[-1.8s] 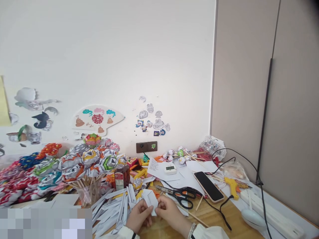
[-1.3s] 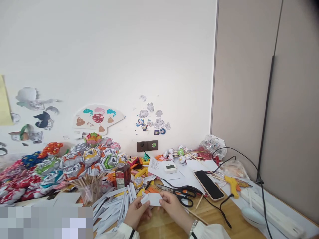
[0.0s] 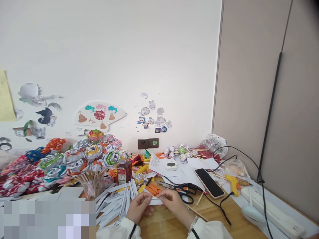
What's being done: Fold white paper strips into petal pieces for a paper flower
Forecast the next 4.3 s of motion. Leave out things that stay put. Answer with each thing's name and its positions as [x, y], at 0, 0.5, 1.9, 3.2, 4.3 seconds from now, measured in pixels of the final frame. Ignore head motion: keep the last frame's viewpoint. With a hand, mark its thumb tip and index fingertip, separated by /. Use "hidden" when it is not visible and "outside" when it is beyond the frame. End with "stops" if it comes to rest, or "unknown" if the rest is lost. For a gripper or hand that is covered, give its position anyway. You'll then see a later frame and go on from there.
left hand: [152, 196]/[151, 197] [154, 199]/[153, 198] [153, 198]/[151, 201] [158, 205]/[155, 204] [154, 200]/[153, 199]
right hand: [160, 197]/[158, 197] [160, 197]/[158, 197] [160, 199]/[157, 197] [158, 202]/[157, 208] [157, 204]/[153, 205]

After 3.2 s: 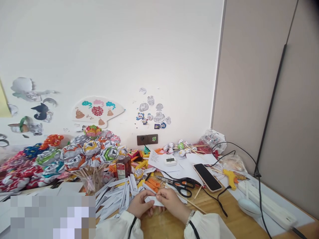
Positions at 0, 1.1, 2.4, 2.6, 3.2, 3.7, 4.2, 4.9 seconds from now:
folded white paper strip: [155, 200] [153, 197] [152, 195] [152, 195] [152, 195] [150, 194] [149, 194] [147, 190]
left hand: [156, 199]/[154, 198] [153, 194]/[152, 193] [150, 190]/[147, 192] [149, 188]/[146, 192] [147, 187]/[145, 193] [143, 185]/[142, 194] [142, 185]/[140, 194] [154, 192]/[152, 204]
right hand: [156, 196]/[156, 202] [156, 198]/[152, 199] [157, 195]/[155, 195] [158, 194]/[156, 195] [155, 198]/[156, 201] [157, 193]/[157, 203] [156, 195]/[159, 202] [152, 198]/[157, 207]

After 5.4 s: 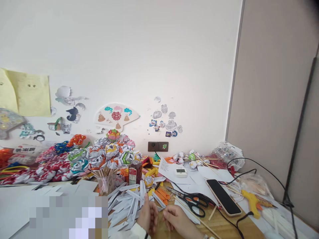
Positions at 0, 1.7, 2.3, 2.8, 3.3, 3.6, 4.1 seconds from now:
folded white paper strip: [143, 195] [149, 206] [149, 206] [149, 206] [149, 206] [149, 206] [154, 200]
left hand: [146, 193]/[156, 213] [166, 211]/[162, 225] [166, 211]/[164, 225] [163, 210]/[163, 225] [165, 212]/[164, 227] [164, 211]/[163, 226] [156, 202]/[159, 207]

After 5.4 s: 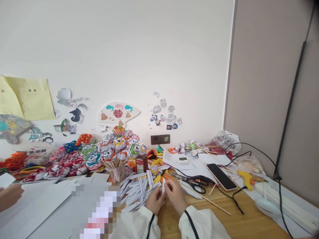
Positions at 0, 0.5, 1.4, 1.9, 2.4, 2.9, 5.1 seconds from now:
folded white paper strip: [163, 187] [166, 187] [155, 190] [150, 186] [146, 181] [147, 181] [152, 185]
folded yellow paper strip: hidden hidden hidden hidden hidden [154, 181] [160, 195]
right hand: [166, 184]/[166, 191] [168, 181]/[169, 190] [167, 183]/[166, 192] [162, 183]/[156, 181] [167, 176]/[163, 178] [160, 181]/[156, 183] unknown

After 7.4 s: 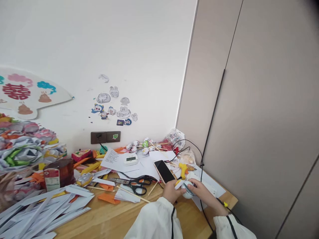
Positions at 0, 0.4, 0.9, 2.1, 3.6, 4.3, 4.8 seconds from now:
folded white paper strip: [179, 185] [178, 186] [178, 185] [177, 185] [91, 199] [95, 202] [94, 206]
folded yellow paper strip: [178, 182] [177, 184] [176, 183] [176, 183] [94, 203] [100, 203] [103, 201]
pale blue oval case: [187, 189] [188, 188] [187, 188] [186, 188] [187, 199] stops
left hand: [185, 190]/[184, 187] [184, 191]/[184, 187] [183, 189]/[183, 185] [182, 189]/[184, 186] [89, 197]/[101, 200] [100, 202]/[104, 201] [100, 202]/[103, 206]
right hand: [187, 184]/[186, 186] [197, 176]/[192, 173] [188, 190]/[186, 184] [189, 192]/[189, 180] [90, 206]/[91, 211] [100, 195]/[103, 201] [104, 191]/[106, 197]

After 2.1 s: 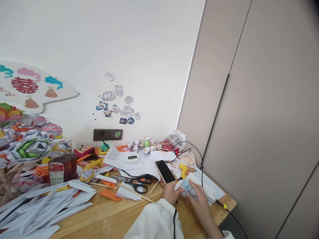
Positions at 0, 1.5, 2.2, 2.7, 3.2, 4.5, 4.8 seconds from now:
folded white paper strip: [178, 185] [94, 194] [98, 197] [97, 201] [101, 202] hidden [78, 197]
folded yellow paper strip: [177, 183] [97, 199] [103, 198] [106, 197] [113, 188] [111, 176] [110, 179]
pale blue oval case: [188, 188] [188, 199] [188, 199] [188, 199] hidden hidden hidden
narrow white paper petal piece: hidden hidden hidden hidden hidden [91, 178] [96, 191]
left hand: [182, 189]/[184, 186] [92, 192]/[103, 196] [103, 197]/[107, 197] [104, 197]/[105, 201] [106, 202]/[106, 203] unknown
right hand: [190, 192]/[190, 181] [93, 200]/[94, 206] [103, 191]/[105, 196] [107, 187]/[108, 193] [110, 186]/[112, 192] [93, 183]/[90, 184] [101, 193]/[97, 190]

